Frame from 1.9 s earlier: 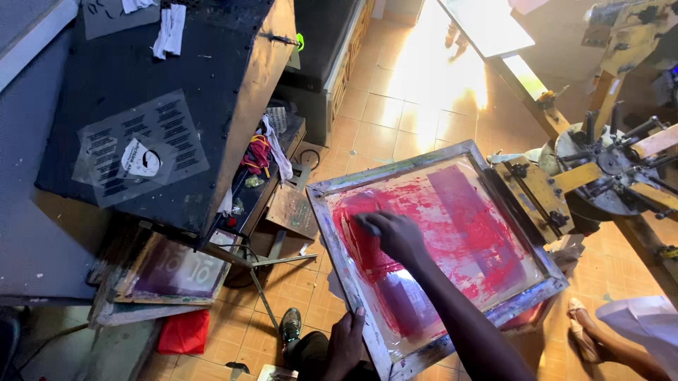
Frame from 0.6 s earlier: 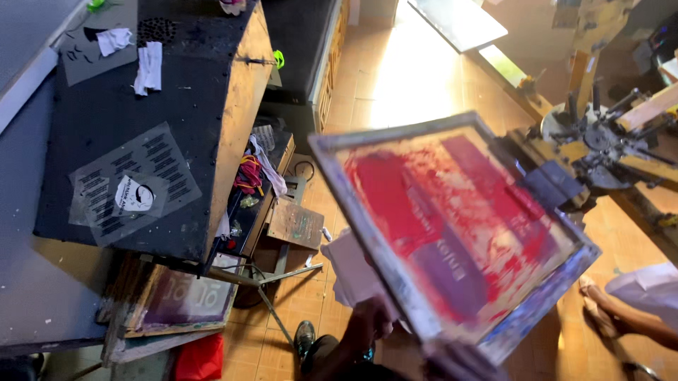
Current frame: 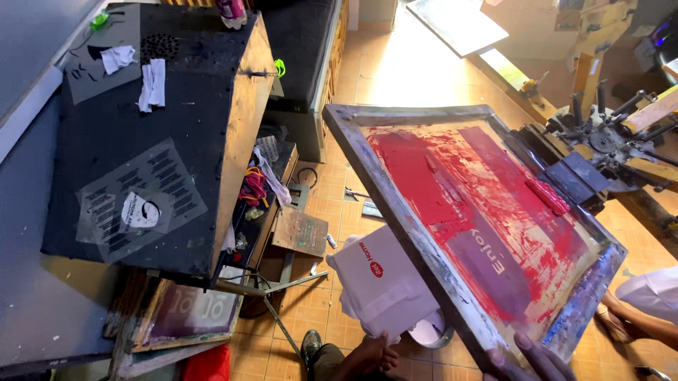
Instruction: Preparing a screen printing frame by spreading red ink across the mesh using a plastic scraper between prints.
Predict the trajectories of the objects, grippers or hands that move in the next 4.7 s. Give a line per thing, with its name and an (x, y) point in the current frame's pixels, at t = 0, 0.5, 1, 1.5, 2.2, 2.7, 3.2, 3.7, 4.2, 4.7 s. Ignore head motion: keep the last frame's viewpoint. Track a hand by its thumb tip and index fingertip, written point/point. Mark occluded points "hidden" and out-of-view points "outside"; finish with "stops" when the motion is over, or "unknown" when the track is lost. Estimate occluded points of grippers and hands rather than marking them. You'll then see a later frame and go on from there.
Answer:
red-inked screen printing frame: (477, 222) (475, 219) (473, 216) (469, 215) (467, 220) (457, 231) (428, 255) (419, 258) (433, 257) (431, 261)
small ink-covered plastic scraper: (547, 196) (547, 196) (547, 196) (547, 196) (547, 196) (547, 196) (547, 196) (489, 238) (421, 260) (321, 264)
white T-shirt: (381, 280) (362, 261) (437, 49) stops
white T-shirt: (651, 294) (651, 294) (651, 294) (651, 294) (412, 326) (368, 287) hidden hidden hidden hidden
yellow rotary printing carousel: (604, 143) (611, 140) (625, 140) (625, 140) (613, 141) (608, 139) (596, 142) stops
left hand: (385, 326)/(396, 355) (356, 288)/(369, 304) (345, 270)/(353, 278) (354, 271)/(359, 281) (378, 296)/(376, 295) (346, 235)/(346, 237) (337, 287)/(351, 289) (347, 293)/(351, 306) stops

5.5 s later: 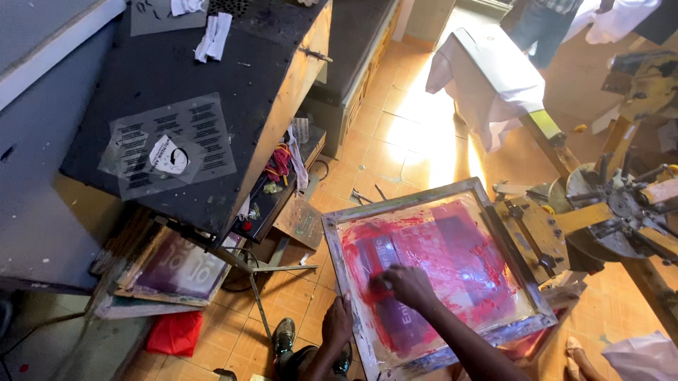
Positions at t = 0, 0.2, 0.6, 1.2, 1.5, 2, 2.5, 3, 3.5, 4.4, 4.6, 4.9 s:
red-inked screen printing frame: (434, 277) (433, 277) (436, 277) (439, 278) (436, 277) (436, 275) (436, 278) (435, 278) (445, 278) (451, 276) (447, 276) (436, 282)
small ink-covered plastic scraper: (378, 286) (375, 268) (364, 276) (375, 262) (381, 277) (370, 288) (364, 245) (379, 271) (372, 228) (384, 264) (411, 307) (506, 259)
left hand: (348, 294)/(348, 303) (348, 293)/(349, 303) (348, 295)/(347, 306) (348, 295)/(347, 306) (348, 295)/(348, 304) (348, 294)/(349, 304) (347, 297)/(346, 307) (345, 310)/(346, 303) (364, 321)/(368, 336) (366, 324)/(371, 331) stops
right hand: (394, 278)/(381, 280) (390, 259)/(377, 263) (361, 270)/(364, 274) (379, 255)/(378, 259) (393, 270)/(386, 274) (366, 279)/(369, 285) (369, 238)/(368, 242) (398, 265)/(381, 264) (385, 225)/(375, 226) (379, 264)/(375, 253) (439, 308)/(422, 292) (514, 256)/(511, 251)

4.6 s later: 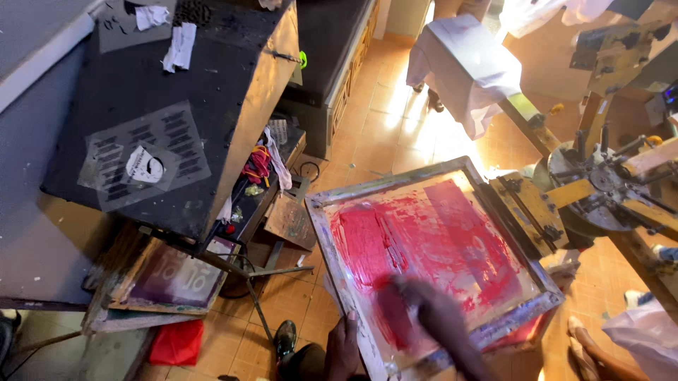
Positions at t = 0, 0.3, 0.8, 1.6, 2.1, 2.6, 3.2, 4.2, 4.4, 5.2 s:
red-inked screen printing frame: (429, 259) (420, 266) (432, 259) (458, 226) (451, 218) (455, 229) (463, 233) (456, 230) (462, 225) (463, 231)
small ink-covered plastic scraper: (390, 291) (487, 237) (534, 214) stops
white T-shirt: hidden hidden hidden (376, 270) (381, 262) (388, 273) (387, 279) (375, 245) (374, 239) (477, 58)
left hand: (352, 313)/(360, 318) (350, 311)/(358, 316) (348, 303)/(359, 309) (358, 314)/(358, 329) (354, 309)/(351, 324) (359, 314)/(358, 323) (364, 315)/(356, 321) (360, 306)/(349, 303) (351, 296)/(347, 293) (339, 294)/(336, 300)
right hand: (421, 291)/(404, 277) (494, 233)/(491, 229) (402, 351)/(400, 332) (432, 372)/(431, 353) (423, 369)/(421, 352) (425, 380)/(421, 366) outside/(440, 376) (438, 371)/(433, 361) outside/(444, 372) outside/(463, 379)

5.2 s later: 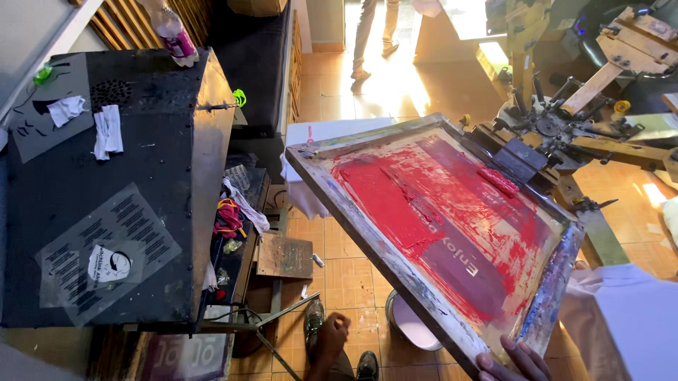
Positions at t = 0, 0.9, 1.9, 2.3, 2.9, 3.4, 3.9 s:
red-inked screen printing frame: (440, 222) (447, 233) (421, 243) (419, 267) stops
small ink-covered plastic scraper: (498, 182) (498, 182) (498, 182) (498, 182) (498, 182) (439, 231) (356, 248)
white T-shirt: (625, 317) (625, 317) (360, 325) hidden hidden hidden hidden
left hand: (348, 317)/(346, 323) (379, 327)/(380, 333) (335, 282)/(331, 272) (330, 304)/(337, 312) (336, 303)/(342, 313) stops
right hand: (493, 374)/(486, 368) outside outside/(415, 371) outside (407, 298)/(409, 302) (443, 218)/(456, 214) (363, 238)/(359, 235)

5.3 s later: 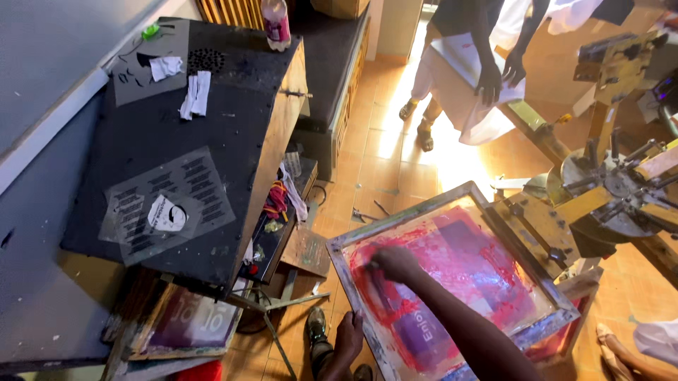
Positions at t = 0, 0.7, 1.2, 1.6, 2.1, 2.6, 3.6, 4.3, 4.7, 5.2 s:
red-inked screen printing frame: (450, 291) (452, 289) (447, 285) (445, 285) (448, 285) (448, 287) (454, 280) (457, 282) (491, 255) (508, 252)
small ink-covered plastic scraper: (374, 270) (376, 258) (386, 280) (369, 282) (368, 253) (392, 302) (431, 307) (575, 224) stops
white T-shirt: hidden hidden hidden hidden hidden hidden hidden hidden (434, 304) (414, 300)
left hand: (361, 307)/(361, 317) (360, 309)/(359, 320) (358, 306)/(358, 318) (356, 306)/(359, 316) (358, 305)/(359, 315) (357, 305)/(361, 313) (379, 326)/(381, 329) (384, 324)/(382, 343) (429, 343)/(426, 359) (395, 345)/(403, 378)
right hand: (368, 265)/(377, 265) (381, 254)/(376, 257) (397, 272)/(387, 278) (366, 286)/(374, 290) (368, 250)/(373, 253) (406, 294)/(395, 296) (439, 300)/(430, 294) (464, 304)/(463, 282) outside outside

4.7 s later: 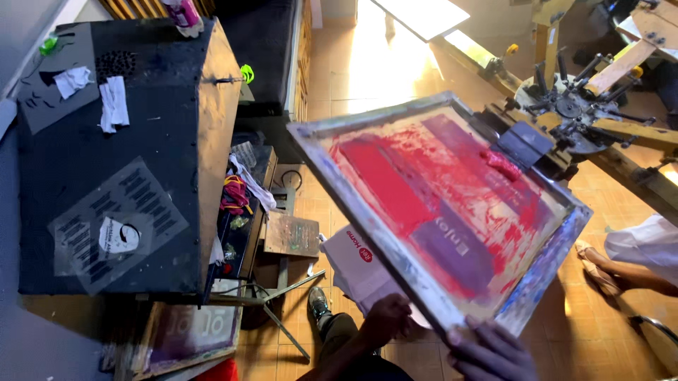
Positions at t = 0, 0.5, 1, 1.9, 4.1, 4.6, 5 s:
red-inked screen printing frame: (440, 206) (452, 200) (449, 204) (452, 200) (420, 246) (417, 245) (422, 246)
small ink-covered plastic scraper: (501, 165) (501, 165) (501, 165) (501, 165) (501, 165) (449, 211) (341, 244)
white T-shirt: (360, 270) (367, 269) (354, 257) (408, 23) stops
left hand: (406, 301)/(405, 317) (382, 310)/(395, 338) (353, 280)/(366, 299) (343, 271)/(352, 278) (341, 281)/(349, 289) stops
right hand: (451, 369)/(446, 357) (484, 356)/(475, 350) (473, 348)/(465, 346) (467, 337)/(457, 335) (397, 315)/(392, 321) (472, 181)/(479, 186) (406, 246)/(410, 240)

